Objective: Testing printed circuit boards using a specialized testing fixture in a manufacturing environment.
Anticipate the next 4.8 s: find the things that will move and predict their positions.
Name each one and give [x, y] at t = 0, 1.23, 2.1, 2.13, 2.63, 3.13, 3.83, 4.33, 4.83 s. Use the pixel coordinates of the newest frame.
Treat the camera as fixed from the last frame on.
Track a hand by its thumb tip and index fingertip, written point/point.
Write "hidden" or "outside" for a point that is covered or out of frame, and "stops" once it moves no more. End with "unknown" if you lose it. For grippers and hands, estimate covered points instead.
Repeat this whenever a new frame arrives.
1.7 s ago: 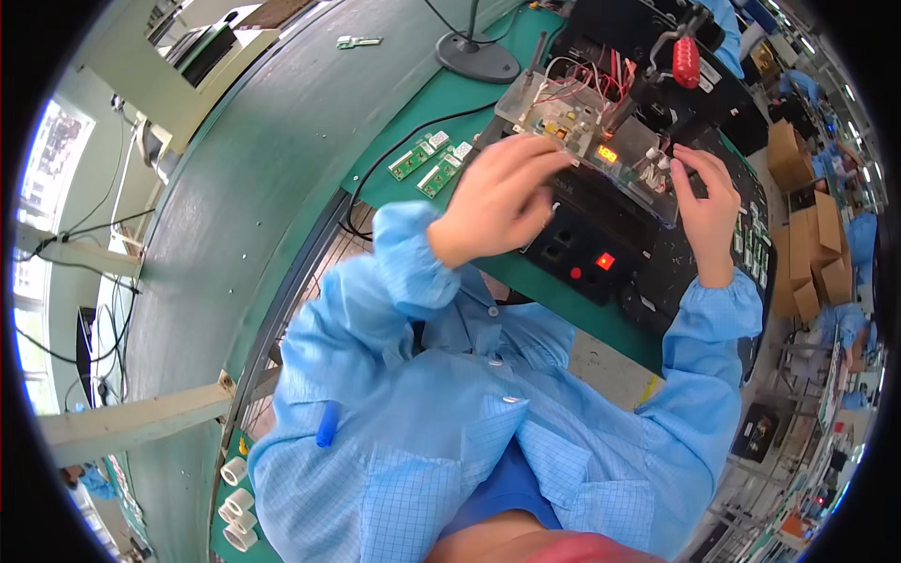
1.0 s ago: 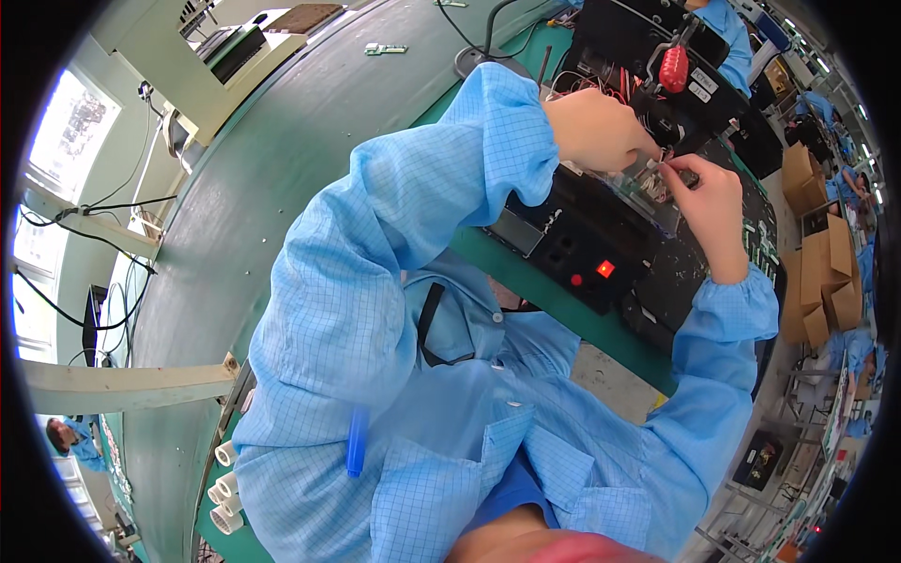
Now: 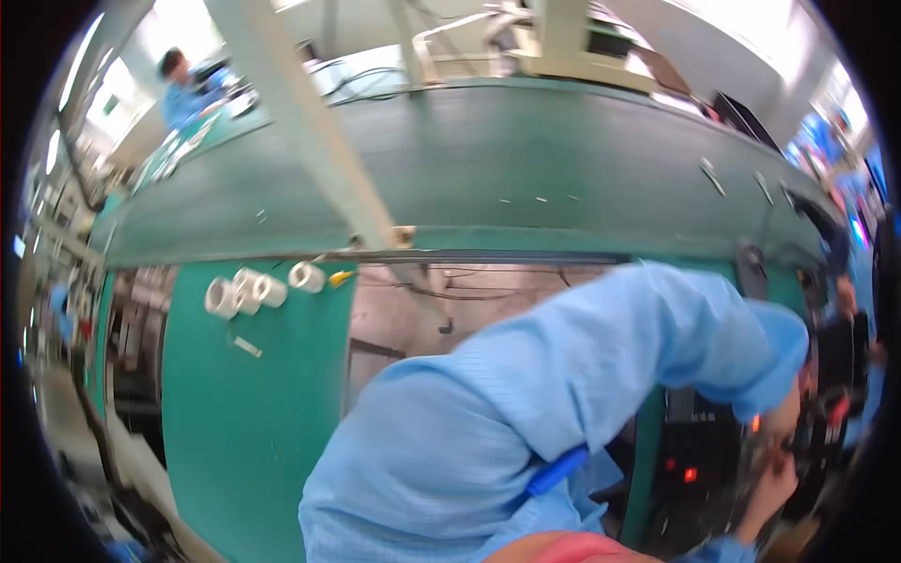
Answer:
left hand: [763, 415]/[761, 412] [748, 376]/[752, 371] [743, 411]/[756, 438] [744, 410]/[758, 436] [754, 400]/[764, 427] stops
right hand: [774, 453]/[777, 450] [780, 427]/[780, 432] [759, 445]/[762, 446] [760, 444]/[762, 446] [762, 436]/[765, 437] [762, 453]/[764, 455] [758, 436]/[761, 443] stops

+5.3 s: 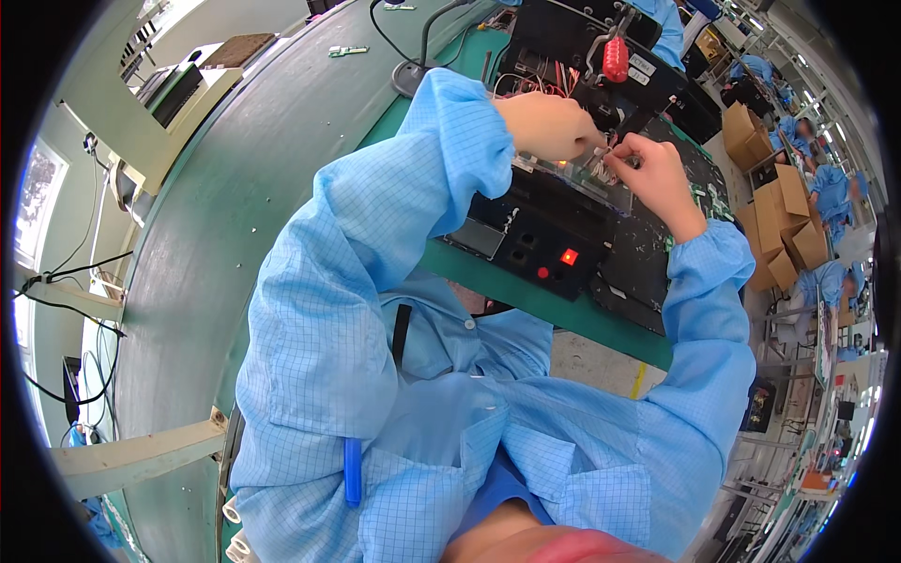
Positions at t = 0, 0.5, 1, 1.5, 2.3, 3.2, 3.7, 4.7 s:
clear acrylic press plate with wires: [569, 167] [569, 167] [569, 167] [569, 167] [569, 167] [569, 167] [569, 167] [577, 120]
left hand: [573, 143]/[601, 148] [574, 153]/[607, 130] [579, 150]/[605, 148] [596, 151]/[596, 139] [570, 147]/[593, 142] [566, 148]/[592, 143] [561, 127]/[577, 114] outside
right hand: [610, 158]/[618, 159] [614, 169]/[619, 162] [621, 169]/[617, 158] [617, 170]/[613, 158] [621, 168]/[613, 157] [620, 165]/[611, 157] [631, 169]/[621, 157] [669, 196]/[666, 183]

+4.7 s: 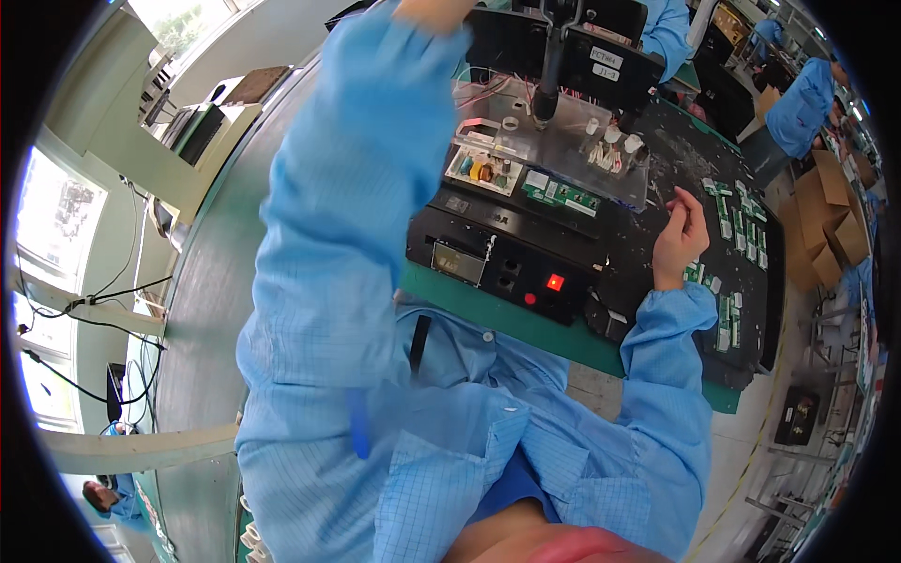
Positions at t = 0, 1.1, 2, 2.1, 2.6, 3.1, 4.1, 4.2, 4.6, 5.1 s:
green circuit board with white connector: [560, 194] [599, 226] [426, 57] [439, 52] [388, 62] [416, 60] [448, 48] [444, 47] [452, 44] [397, 93]
left hand: outside [569, 232]/[587, 219] [436, 48]/[445, 48] [448, 45]/[458, 45] [399, 58]/[406, 57] [430, 57]/[437, 55] [461, 41]/[470, 43] [460, 39]/[469, 42] [472, 34]/[482, 35] [401, 83]/[400, 91]
right hand: [682, 205]/[678, 191] [373, 497]/[357, 483] [624, 339]/[628, 328] [628, 343]/[634, 331] [624, 345]/[631, 333] stops

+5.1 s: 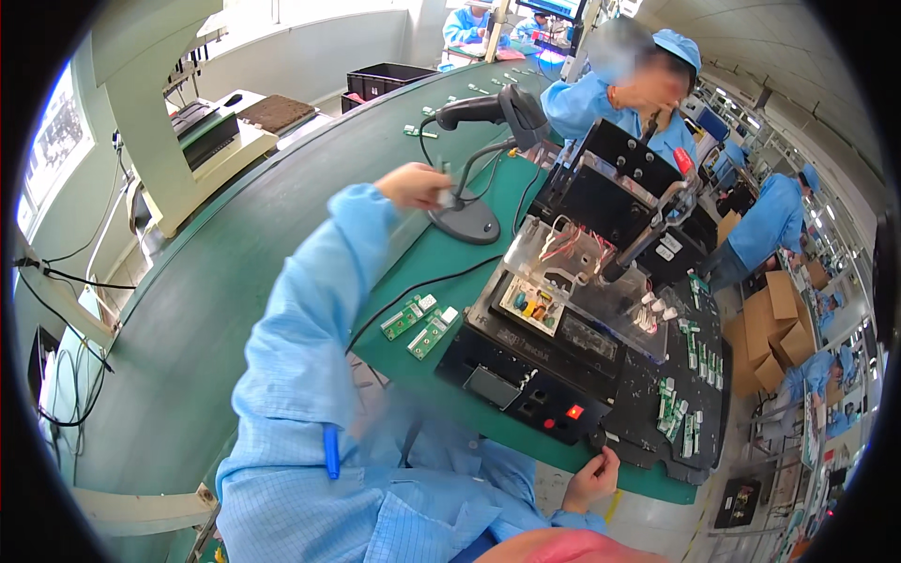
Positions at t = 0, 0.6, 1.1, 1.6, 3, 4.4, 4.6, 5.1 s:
green circuit board with white connector: [445, 194] [271, 227] [308, 226] stops
green circuit board with white connector: hidden hidden hidden hidden [587, 357] [598, 341] stops
red-handled clamp lever: [683, 160] hidden hidden hidden hidden [681, 219] [647, 261] [651, 254]
clear acrylic press plate with wires: [590, 281] [590, 281] [590, 281] [590, 281] [590, 281] [590, 310] [587, 320] [568, 302]
left hand: [444, 182]/[438, 189] [276, 211]/[277, 200] [408, 288]/[427, 277] [397, 287]/[413, 274] [396, 283]/[407, 278] [676, 224]/[701, 219] [634, 254]/[674, 252] [591, 342]/[636, 300]
right hand: [601, 455]/[604, 447] [593, 462]/[587, 449] outside outside [586, 364]/[593, 346] [553, 443]/[553, 430] [581, 418]/[582, 406] [631, 361]/[652, 328]

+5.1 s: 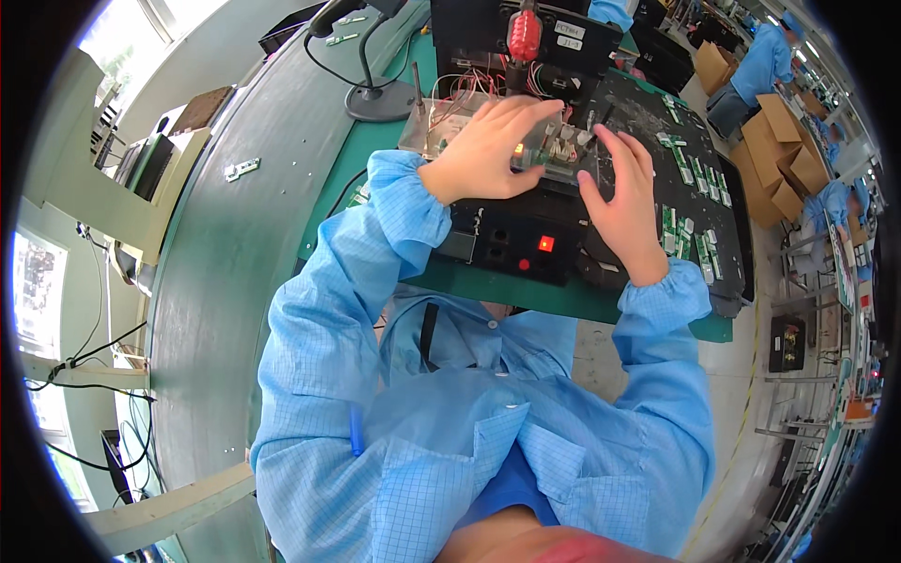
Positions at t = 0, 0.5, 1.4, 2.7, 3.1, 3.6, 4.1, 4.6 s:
left hand: [534, 166]/[560, 104] [532, 175]/[555, 109] [532, 179]/[555, 128] [526, 177]/[542, 129] [528, 178]/[539, 136] [529, 177]/[549, 130] [535, 177]/[553, 123] [531, 178]/[551, 130]
right hand: [590, 176]/[598, 132] [548, 173]/[569, 116] [541, 192]/[569, 125] [531, 199]/[569, 114] [537, 201]/[573, 119] [554, 195]/[588, 123] [559, 179]/[587, 121] [542, 172]/[569, 120]

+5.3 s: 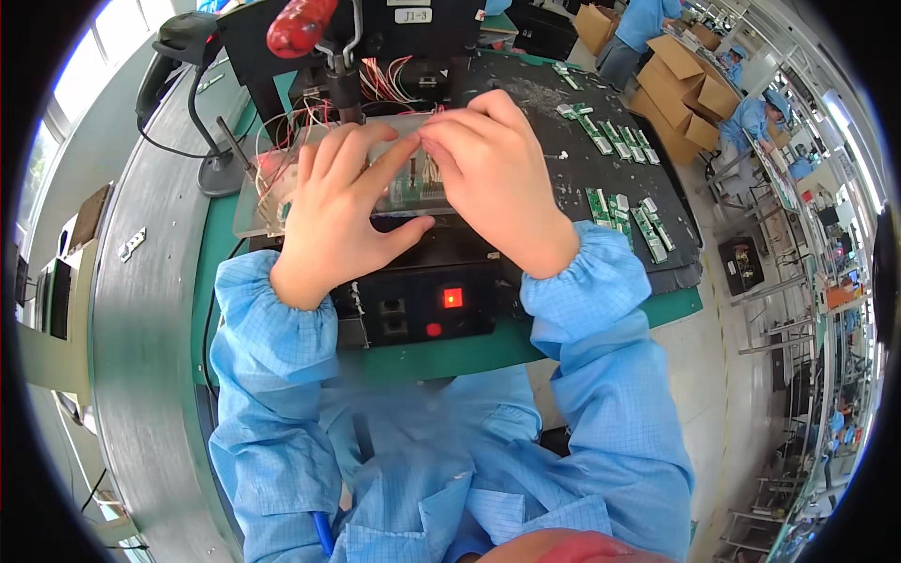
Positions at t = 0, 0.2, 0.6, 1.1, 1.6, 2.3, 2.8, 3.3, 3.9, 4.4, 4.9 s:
left hand: [405, 220]/[412, 146] [413, 223]/[419, 146] [415, 223]/[415, 148] [426, 218]/[424, 143] [424, 227]/[421, 145] [418, 228]/[423, 151] [417, 230]/[421, 159] [410, 231]/[416, 158] [410, 234]/[417, 161] [415, 241]/[409, 157] [414, 238]/[415, 165]
right hand: [429, 143]/[430, 133] [438, 152]/[443, 142] [441, 158]/[443, 149] [453, 143]/[450, 134] [447, 147]/[446, 139] [447, 149]/[452, 137] [441, 160]/[452, 154] [436, 158]/[442, 154] [442, 159]/[444, 154] [433, 169]/[442, 160] [431, 172]/[441, 163]

